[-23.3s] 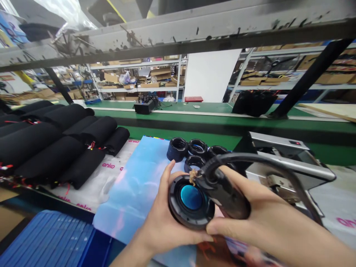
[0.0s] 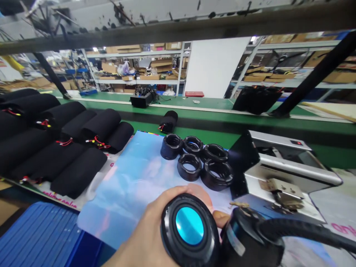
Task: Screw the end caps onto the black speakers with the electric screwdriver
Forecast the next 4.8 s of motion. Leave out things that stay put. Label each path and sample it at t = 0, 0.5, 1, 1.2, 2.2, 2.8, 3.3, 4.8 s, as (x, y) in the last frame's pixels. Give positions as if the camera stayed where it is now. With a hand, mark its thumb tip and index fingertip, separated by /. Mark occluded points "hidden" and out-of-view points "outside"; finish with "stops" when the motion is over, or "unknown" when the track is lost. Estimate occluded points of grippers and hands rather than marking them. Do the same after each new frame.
black electric screwdriver: (245, 243) (243, 233) (240, 220) (215, 196) (202, 167) (264, 182) (253, 236) (256, 224)
black speaker with blue disc: (190, 228) (189, 233) (187, 235) (183, 231) (185, 233) (189, 228) (189, 232) (188, 227)
black ring end cap: (189, 165) (189, 165) (189, 165) (189, 165) (185, 165) (206, 169) (224, 204) (224, 197)
left hand: outside/(203, 202) outside/(186, 187) outside/(182, 191) outside/(173, 191) outside/(180, 193) outside/(197, 199) outside/(195, 199) outside/(176, 187)

